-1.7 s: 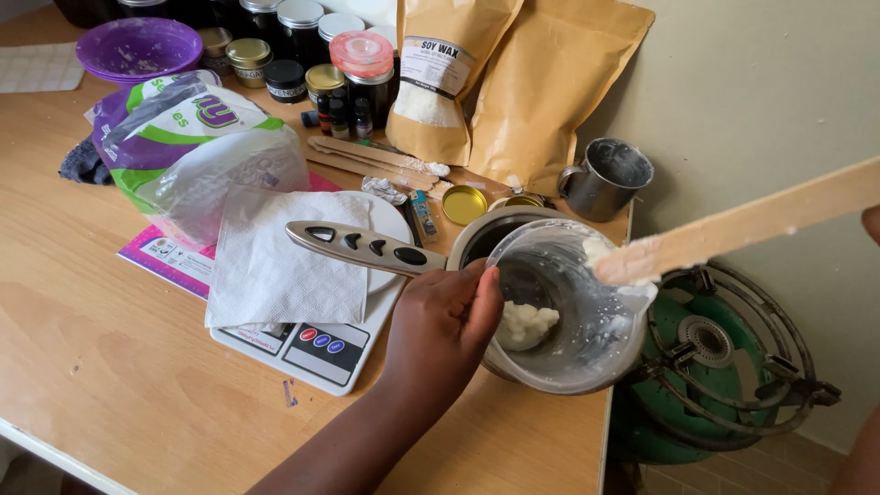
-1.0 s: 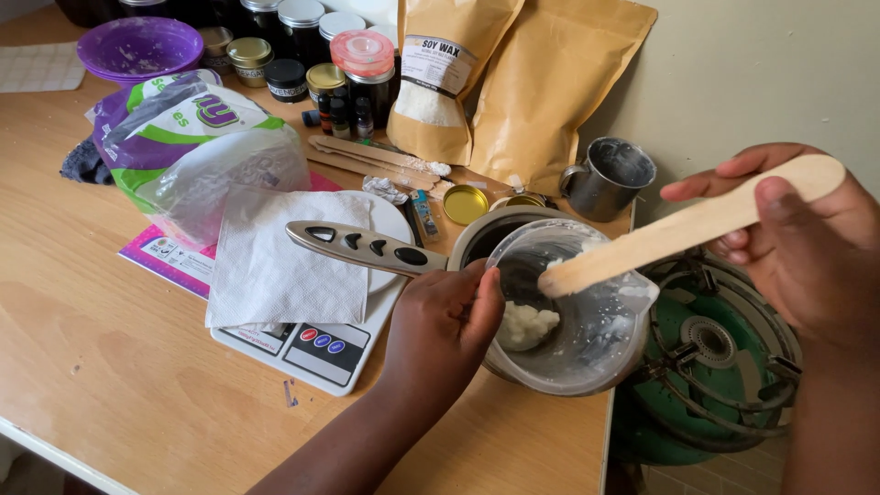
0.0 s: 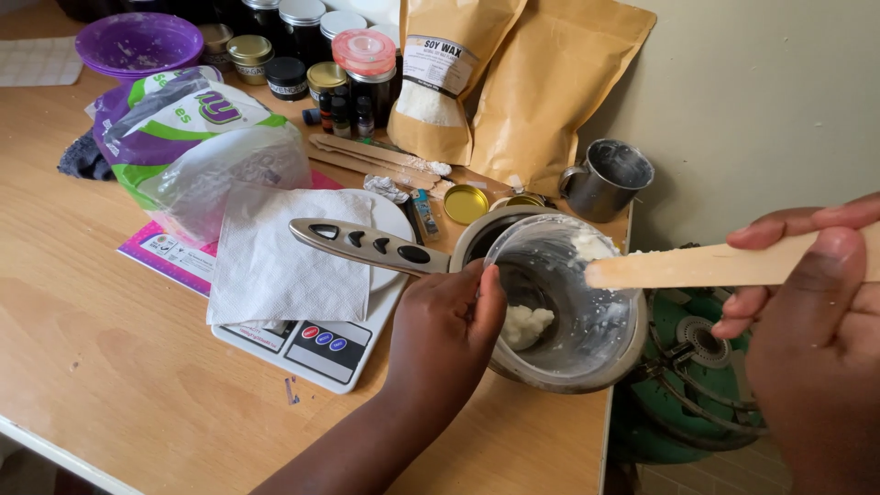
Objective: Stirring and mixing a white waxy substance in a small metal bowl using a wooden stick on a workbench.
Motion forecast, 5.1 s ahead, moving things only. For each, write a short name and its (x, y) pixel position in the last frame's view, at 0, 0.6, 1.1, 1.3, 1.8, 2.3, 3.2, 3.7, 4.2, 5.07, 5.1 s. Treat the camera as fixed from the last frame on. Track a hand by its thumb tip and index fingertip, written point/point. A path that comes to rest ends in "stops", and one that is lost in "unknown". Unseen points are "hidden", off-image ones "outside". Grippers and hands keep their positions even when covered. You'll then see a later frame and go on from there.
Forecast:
flat wooden stirring stick: (743, 263) (709, 251) (674, 232) (622, 291) (635, 327) (587, 325) (574, 317) (594, 310) (616, 303) (589, 344) (594, 341)
clear plastic measuring jug: (561, 298) (563, 298) (568, 303) (568, 302) (578, 304) stops
left hand: (491, 272)/(467, 323) (491, 272)/(468, 322) (497, 275)/(471, 323) (500, 275)/(471, 326) (506, 276)/(483, 322) (504, 276)/(481, 323) (504, 272)/(476, 321) (505, 276)/(478, 324) (503, 274)/(478, 321) (502, 275)/(488, 314) (502, 275)/(489, 312)
right hand: (846, 231)/(814, 218) (782, 212)/(772, 217) (724, 209)/(728, 202) (675, 308)/(645, 300) (664, 331)/(651, 321) (626, 323)/(597, 319) (623, 360)/(594, 342) (643, 305)/(620, 300) (654, 313)/(636, 301) (605, 363)/(616, 357) (607, 362)/(621, 354)

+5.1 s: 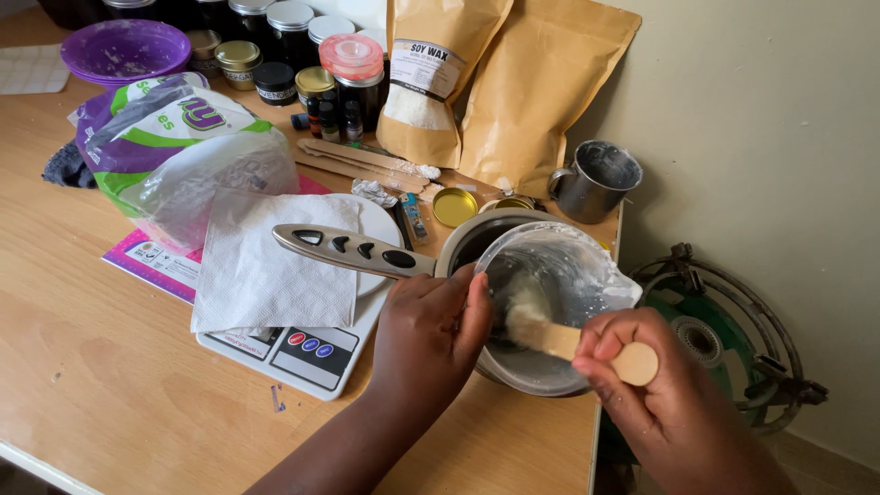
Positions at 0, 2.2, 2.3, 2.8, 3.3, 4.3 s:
flat wooden stirring stick: (575, 345) hidden (706, 238) (702, 234) (740, 286) (710, 285)
left hand: (480, 280)/(469, 318) (480, 278)/(454, 327) stops

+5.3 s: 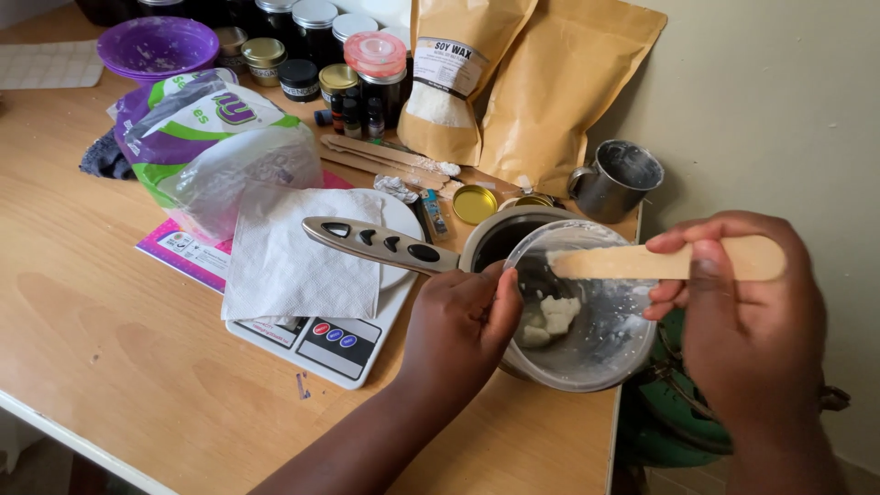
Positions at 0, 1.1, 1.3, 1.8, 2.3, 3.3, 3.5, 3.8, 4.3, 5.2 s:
flat wooden stirring stick: (667, 261) (676, 312) (653, 283) (569, 328) (620, 340) (728, 268) (743, 259) (733, 222) (765, 286) (729, 288)
right hand: (709, 242)/(699, 240) (732, 289)/(725, 289) (702, 256)/(700, 252) (572, 324)/(548, 352) (658, 334)/(627, 331) unknown

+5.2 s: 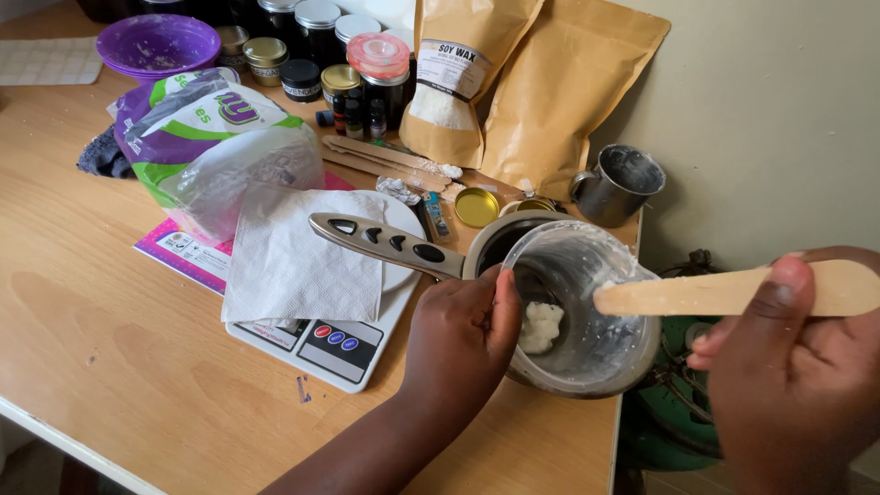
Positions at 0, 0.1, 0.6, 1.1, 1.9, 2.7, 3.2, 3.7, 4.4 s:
flat wooden stirring stick: (736, 293) (730, 288) (696, 290) (598, 332) (650, 316) (631, 304) (641, 326) (611, 333) (609, 330)
right hand: (799, 260)/(772, 281) (797, 252)/(771, 284) (748, 250)/(756, 260) (641, 329)/(624, 331) (705, 298)/(690, 302) (673, 322)/(648, 315) (680, 320)/(664, 311) (655, 317)/(626, 324) (651, 316)/(629, 322)

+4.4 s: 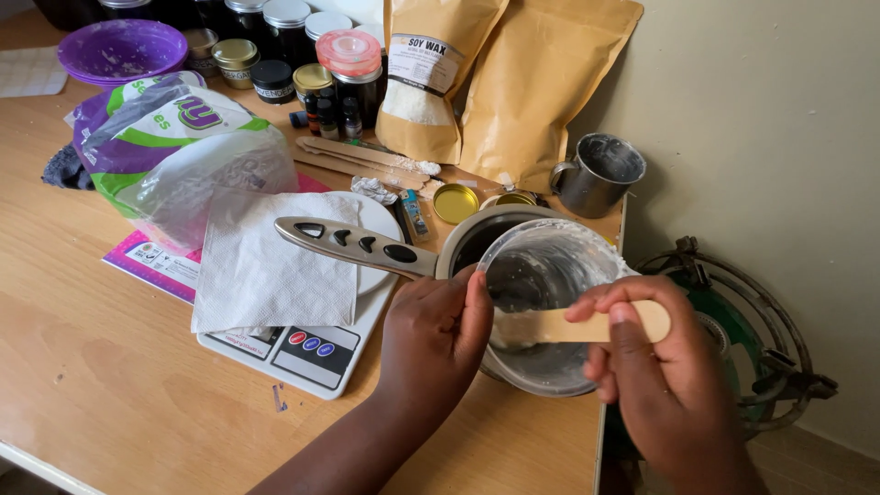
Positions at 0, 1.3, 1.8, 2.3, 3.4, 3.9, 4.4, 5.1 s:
flat wooden stirring stick: (577, 326) (599, 316) (640, 305) (611, 317) hidden (690, 205) (686, 204) (679, 202)
right hand: (618, 310)/(597, 317) (622, 319)/(635, 290) (679, 276)/(667, 274) (635, 294)/(638, 282) unknown

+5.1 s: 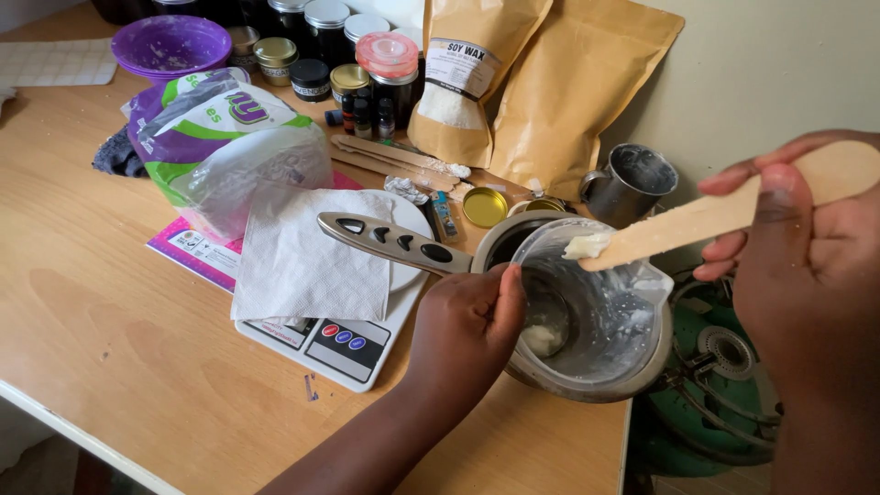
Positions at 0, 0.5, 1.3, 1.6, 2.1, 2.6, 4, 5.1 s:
flat wooden stirring stick: (729, 210) (674, 229) (606, 256) (635, 290) (690, 297) (587, 290) (704, 315) (683, 210)
clear plastic measuring jug: (587, 301) (591, 305) (593, 311) (595, 310) (595, 311) (593, 319) (592, 316) (592, 311)
left hand: (514, 273)/(486, 325) (511, 275)/(486, 329) (519, 273)/(491, 322) (520, 278)/(495, 326) (519, 283)/(498, 333) (522, 279)/(494, 329) (517, 288)/(495, 342) (516, 282)/(487, 336)
right hand: (781, 164)/(766, 163) (719, 199)/(697, 201) (590, 257)/(579, 260) (666, 296)/(644, 299) (741, 277)/(762, 271) (598, 295)/(575, 300) (727, 298)/(746, 314) (703, 169)/(716, 191)

